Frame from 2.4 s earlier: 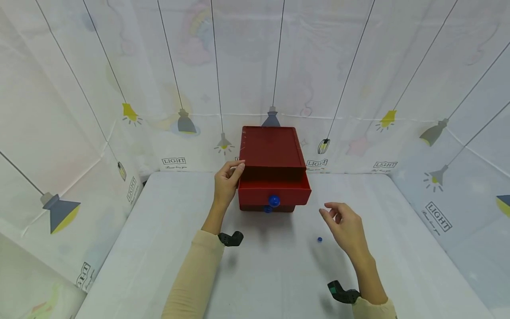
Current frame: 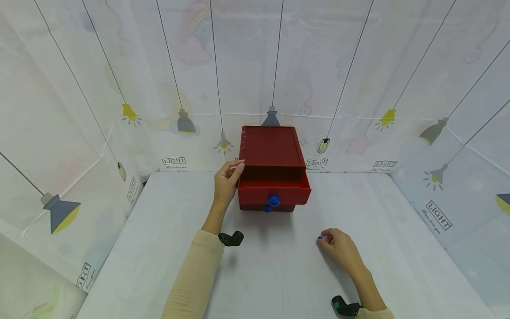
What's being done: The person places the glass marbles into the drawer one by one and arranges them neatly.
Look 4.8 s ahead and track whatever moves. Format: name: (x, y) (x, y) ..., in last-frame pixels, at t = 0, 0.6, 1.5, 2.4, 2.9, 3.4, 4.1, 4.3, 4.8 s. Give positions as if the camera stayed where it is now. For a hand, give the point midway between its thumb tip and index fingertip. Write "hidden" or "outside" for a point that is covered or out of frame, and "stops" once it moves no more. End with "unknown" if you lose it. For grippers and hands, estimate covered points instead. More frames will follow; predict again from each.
small blue glass marble: (320, 237) (320, 237) (324, 225) (329, 207) (327, 197) (319, 185) (304, 177) (298, 176) hidden
right hand: (325, 237) (324, 237) (329, 225) (333, 209) (332, 199) (324, 186) (308, 178) (303, 177) (300, 176)

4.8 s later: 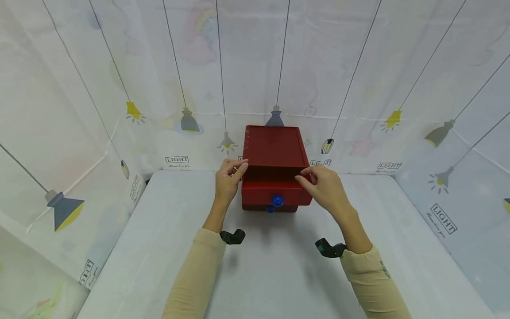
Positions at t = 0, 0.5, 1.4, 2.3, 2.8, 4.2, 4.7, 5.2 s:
red drawer with blue knob: (277, 191) (277, 191) (277, 191) (277, 191) (277, 191) (278, 189) (277, 185) (277, 179)
right hand: (304, 177) (306, 177) (312, 177) (318, 188) (305, 196) (285, 202) (284, 194) (284, 186)

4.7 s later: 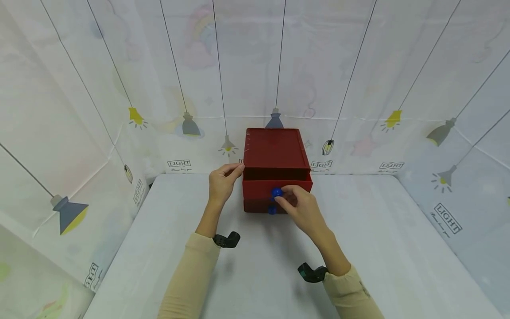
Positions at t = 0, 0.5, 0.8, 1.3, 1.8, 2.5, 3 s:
right hand: (284, 195) (284, 188) (283, 185) (283, 182) (283, 181) (283, 181) (290, 185)

